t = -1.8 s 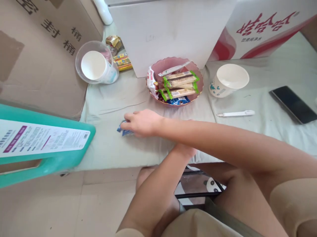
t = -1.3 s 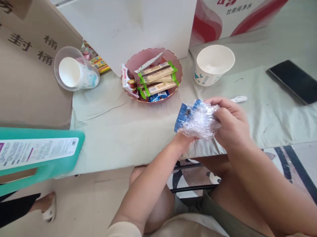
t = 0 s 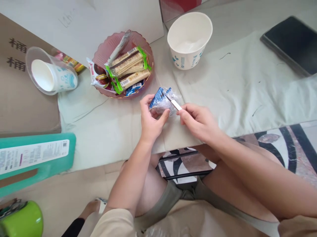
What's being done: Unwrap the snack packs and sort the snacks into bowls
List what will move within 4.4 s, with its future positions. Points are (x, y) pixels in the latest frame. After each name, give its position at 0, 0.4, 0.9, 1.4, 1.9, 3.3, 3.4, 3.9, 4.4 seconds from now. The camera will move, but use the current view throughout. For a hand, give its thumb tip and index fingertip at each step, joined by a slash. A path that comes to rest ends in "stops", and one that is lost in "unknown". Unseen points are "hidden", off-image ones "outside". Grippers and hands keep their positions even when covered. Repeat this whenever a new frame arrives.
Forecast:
blue cookie packet: (158, 99) (160, 100) (155, 102) (140, 98) (170, 113) (164, 117) (165, 112) (164, 116) (162, 118)
blue cookie packet: (165, 99) (167, 100) (162, 100) (147, 100) (175, 113) (173, 115) (173, 111) (173, 114) (170, 117)
clear plastic wrap: (166, 103) (168, 103) (165, 104) (143, 99) (172, 113) (170, 116) (172, 112) (167, 117) (161, 120)
white utility knife: (175, 105) (177, 105) (174, 110) (192, 99) (210, 87) (219, 85) stops
left hand: (172, 112)/(155, 97) (173, 112)/(158, 97) (168, 114)/(149, 100) (142, 107)/(131, 99) (170, 117)/(160, 108) (136, 113)/(134, 114) (134, 114)/(132, 115) (147, 125)/(143, 120) (140, 143)/(141, 144)
right hand: (176, 112)/(177, 120) (179, 108)/(183, 121) (176, 113)/(180, 123) (192, 102)/(196, 110) (211, 91)/(207, 83) (200, 104)/(195, 106) (205, 100)/(201, 104) (189, 112)/(183, 106) (199, 116)/(193, 122)

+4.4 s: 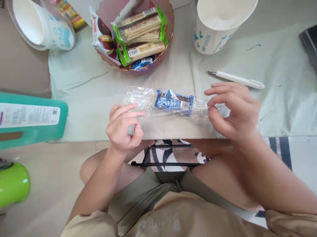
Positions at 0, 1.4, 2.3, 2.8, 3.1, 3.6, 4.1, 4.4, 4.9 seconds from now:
blue cookie packet: (169, 101) (164, 102) (172, 62) (117, 55) (111, 57) (119, 54) stops
blue cookie packet: (179, 103) (173, 103) (191, 63) (120, 55) (114, 55) outside outside outside (115, 5)
clear plastic wrap: (168, 104) (170, 110) (173, 113) (169, 114) (168, 116) (171, 113) (172, 112) (172, 111) (173, 117)
left hand: (140, 124)/(141, 126) (157, 92)/(160, 76) (150, 86)/(163, 83) (151, 84)/(165, 86) (151, 85)/(165, 88) (152, 85)/(165, 87) (152, 84)/(165, 88) (153, 85)/(167, 89) (157, 84)/(170, 90)
right hand: (211, 107)/(203, 112) (173, 110)/(168, 94) (179, 80)/(171, 31) (121, 49)/(100, 48) (88, 36)/(73, 12) outside unknown

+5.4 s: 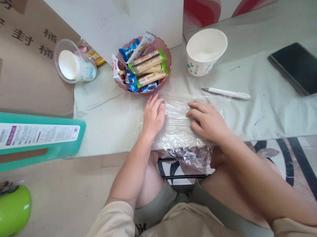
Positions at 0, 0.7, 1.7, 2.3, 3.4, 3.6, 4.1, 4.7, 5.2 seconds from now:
clear plastic wrap: (181, 128) (193, 116) (177, 118) (179, 118) (178, 125) (178, 124) (177, 136) (182, 126) (197, 118)
left hand: (163, 103)/(166, 101) (158, 109)/(160, 103) (140, 124)/(143, 124) (142, 129)/(142, 135) (147, 128)/(147, 127) (153, 130)/(151, 120) (163, 139)/(157, 137) (145, 110)/(140, 103) (159, 111)/(167, 112)
right hand: (193, 119)/(187, 117) (177, 156)/(170, 153) (189, 167)/(179, 139) (222, 105)/(225, 107) (203, 105)/(203, 98) (202, 107)/(203, 92) (193, 120)/(181, 112) (191, 120)/(197, 124) (208, 105)/(210, 107)

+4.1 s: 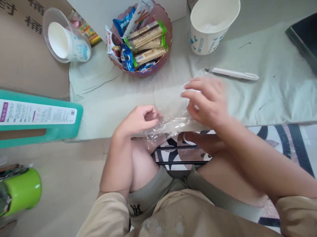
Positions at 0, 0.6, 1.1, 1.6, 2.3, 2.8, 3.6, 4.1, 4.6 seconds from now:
clear plastic wrap: (174, 118) (180, 108) (196, 97) (178, 115) (179, 105) (177, 103) (182, 114) (178, 106) (185, 99)
left hand: (159, 121)/(154, 119) (141, 89)/(136, 81) (155, 87)/(165, 92) (168, 96)/(171, 92) (171, 87)/(170, 94) (175, 97)/(175, 97) (162, 97)/(165, 99) (170, 97)/(158, 76) (175, 102)/(177, 93)
right hand: (192, 101)/(179, 92) (190, 102)/(196, 106) (210, 81)/(212, 85) (183, 104)/(188, 87) (192, 93)/(190, 95) (184, 97)/(187, 97) (191, 102)/(193, 106) (197, 103)/(193, 88) (193, 98)/(196, 90)

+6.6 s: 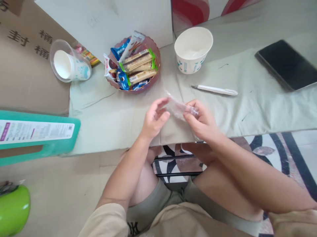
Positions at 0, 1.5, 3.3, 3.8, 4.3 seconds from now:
left hand: (168, 110)/(166, 104) (211, 47)/(205, 48) (87, 98)/(96, 107) (86, 102)/(97, 111) (83, 102)/(92, 108)
right hand: (181, 113)/(186, 114) (195, 91)/(194, 93) unknown

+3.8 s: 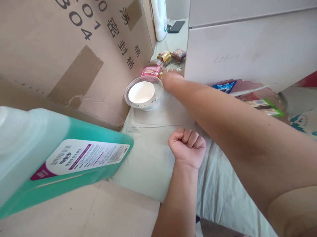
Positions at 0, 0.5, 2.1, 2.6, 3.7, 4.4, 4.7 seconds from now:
plastic-wrapped yellow snack bundle: (171, 72) (170, 74) outside outside outside (307, 172) (311, 170)
left hand: (184, 135)/(180, 143) (171, 130)/(174, 137) outside/(300, 185) outside/(308, 147) outside outside/(309, 176) unknown
right hand: (160, 80)/(163, 75) (157, 77)/(161, 75) outside outside outside outside outside

